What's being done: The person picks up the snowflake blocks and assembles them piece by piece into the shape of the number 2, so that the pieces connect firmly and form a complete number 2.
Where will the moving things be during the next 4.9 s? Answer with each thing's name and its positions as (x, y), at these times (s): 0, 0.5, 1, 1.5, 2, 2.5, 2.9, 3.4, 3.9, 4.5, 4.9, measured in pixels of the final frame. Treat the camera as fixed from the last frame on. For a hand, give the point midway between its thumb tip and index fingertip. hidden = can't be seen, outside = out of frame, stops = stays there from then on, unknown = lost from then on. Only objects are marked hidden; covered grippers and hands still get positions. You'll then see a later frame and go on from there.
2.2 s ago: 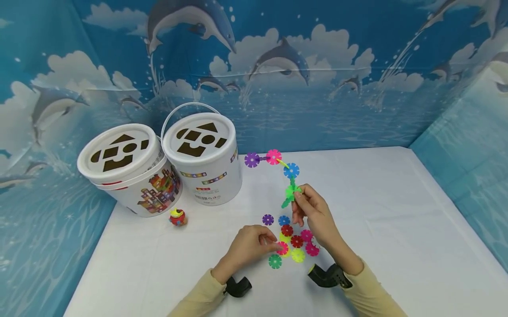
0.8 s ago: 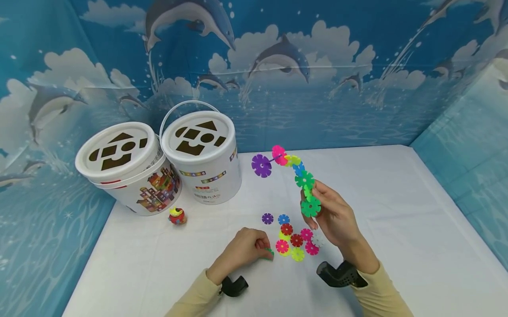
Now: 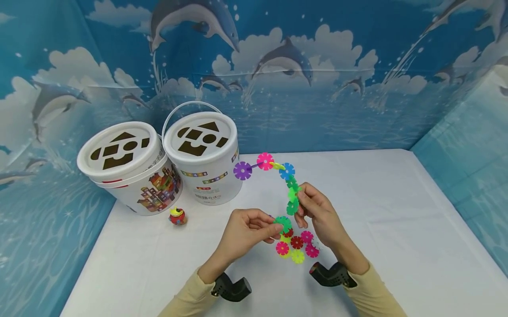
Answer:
multicolored snowflake block chain: (287, 172) (285, 172) (286, 176) (284, 178) (282, 178) (278, 174) (279, 164) (291, 149) stops
green snowflake block: (283, 225) (279, 221) (275, 222) (275, 223) (276, 223) (276, 218) (284, 206) (289, 193) stops
pink snowflake block: (282, 248) (282, 248) (282, 248) (282, 248) (282, 248) (282, 248) (282, 248) (282, 247) (278, 246) (280, 239) (279, 216)
left hand: (286, 227) (284, 224) (280, 223) (278, 223) (280, 224) (280, 219) (281, 211) (295, 242) (291, 245) (287, 238) (284, 219)
right hand: (306, 199) (300, 201) (299, 210) (299, 211) (299, 211) (289, 224) (295, 212) (301, 198) stops

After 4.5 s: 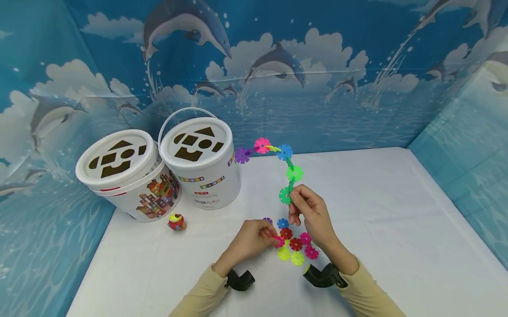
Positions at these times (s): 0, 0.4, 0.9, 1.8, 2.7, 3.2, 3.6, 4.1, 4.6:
multicolored snowflake block chain: (285, 153) (284, 154) (278, 158) stops
green snowflake block: (287, 195) (286, 197) (281, 202) stops
pink snowflake block: (279, 241) (275, 219) (273, 215) (270, 218) (270, 217) (272, 216) stops
left hand: (285, 240) (280, 221) (277, 220) (278, 222) stops
right hand: (299, 199) (298, 200) (293, 205) (290, 212) stops

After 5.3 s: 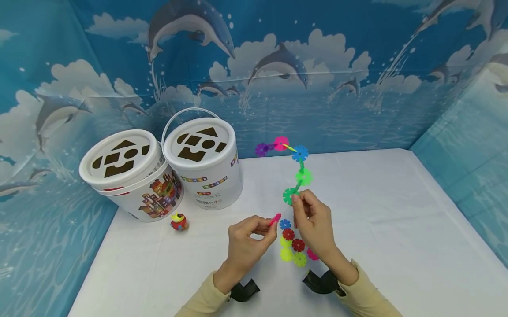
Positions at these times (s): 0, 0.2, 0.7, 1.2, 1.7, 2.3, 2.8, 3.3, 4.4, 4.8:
multicolored snowflake block chain: (300, 154) (296, 156) (287, 161) (280, 164) (283, 164) (298, 153) (301, 149) (299, 151) (297, 155) (296, 155)
green snowflake block: (291, 196) (289, 198) (283, 203) (278, 206) (280, 204) (292, 194) (295, 192) (304, 198) (311, 205) (310, 206)
pink snowflake block: (275, 219) (274, 214) (275, 216) (273, 217) (275, 215) (287, 206) (293, 205) (303, 214) (314, 222) (313, 223)
purple snowflake block: hidden hidden hidden hidden hidden (270, 224) (270, 224) (268, 225) (269, 230) (280, 230)
left hand: (283, 223) (282, 220) (282, 220) (283, 223) (284, 220) (279, 213) (277, 218) (279, 226) (281, 229) (289, 234)
right hand: (297, 206) (298, 206) (293, 211) (290, 215) (290, 214) (304, 203) (310, 200) (316, 206) stops

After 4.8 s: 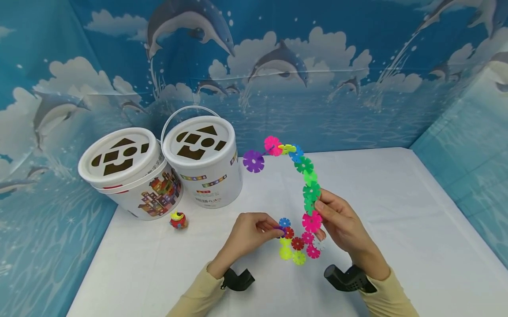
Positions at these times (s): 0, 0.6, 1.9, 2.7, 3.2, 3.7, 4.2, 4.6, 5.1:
multicolored snowflake block chain: (296, 154) (294, 156) (292, 154) (295, 153) (307, 148) (307, 149) (310, 149) (307, 150) (305, 151)
green snowflake block: (310, 205) (304, 208) (295, 204) (292, 202) (297, 197) (296, 198) (296, 197) (294, 198) (292, 199)
pink snowflake block: (312, 222) (305, 224) (294, 219) (290, 216) (293, 212) (291, 213) (293, 211) (291, 212) (288, 212)
left hand: (288, 232) (289, 239) (288, 234) (287, 230) (284, 229) (285, 229) (284, 224) stops
right hand: (317, 205) (315, 212) (310, 211) (306, 208) (310, 206) (310, 206) stops

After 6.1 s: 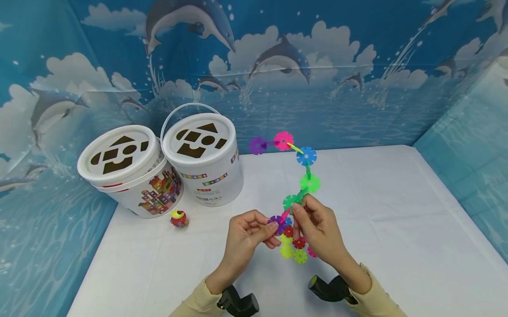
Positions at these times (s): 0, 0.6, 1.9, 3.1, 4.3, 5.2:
multicolored snowflake block chain: (306, 156) (294, 155) (284, 146) (301, 135) (304, 133) (309, 137)
green snowflake block: (291, 203) (292, 201) (290, 191) (305, 179) stops
pink snowflake block: (285, 216) (289, 214) (286, 204) (301, 191) stops
purple snowflake block: (276, 225) (282, 225) (282, 216) (295, 202) stops
dark red snowflake block: (289, 232) (289, 232) (289, 232) (290, 232) (275, 229) (278, 209)
left hand: (283, 226) (288, 227) (285, 222) (295, 224) (283, 225) (284, 213)
right hand: (303, 215) (306, 211) (295, 220) (308, 206) stops

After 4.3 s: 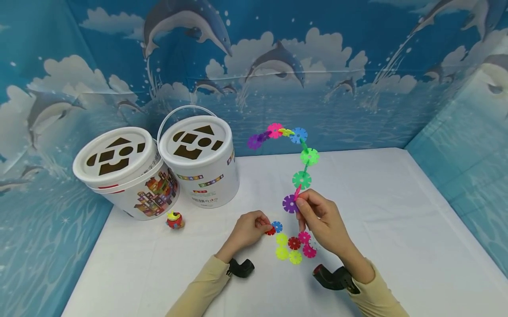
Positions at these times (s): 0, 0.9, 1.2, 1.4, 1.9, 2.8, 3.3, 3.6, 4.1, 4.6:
multicolored snowflake block chain: (298, 136) (303, 139) (302, 140) (304, 141) (306, 145) (309, 146) (314, 148) (317, 145) (314, 144) (319, 146)
green snowflake block: (302, 180) (301, 181) (300, 180) (301, 181) (300, 184) (302, 187) (302, 188) (304, 188) (304, 190) (303, 192)
pink snowflake block: (298, 192) (296, 191) (295, 191) (295, 191) (294, 194) (296, 198) (295, 198) (296, 198) (296, 202) (295, 203)
dark red snowflake block: (271, 230) (273, 210) (274, 211) (276, 214) (277, 215) (278, 219) stops
left hand: (278, 226) (279, 214) (280, 216) (282, 219) (284, 220) (285, 223) (286, 221) (288, 223) (285, 227) (284, 226)
right hand: (303, 207) (301, 206) (299, 207) (299, 207) (297, 210) (300, 218) (296, 217) (296, 218) (295, 221) (293, 221)

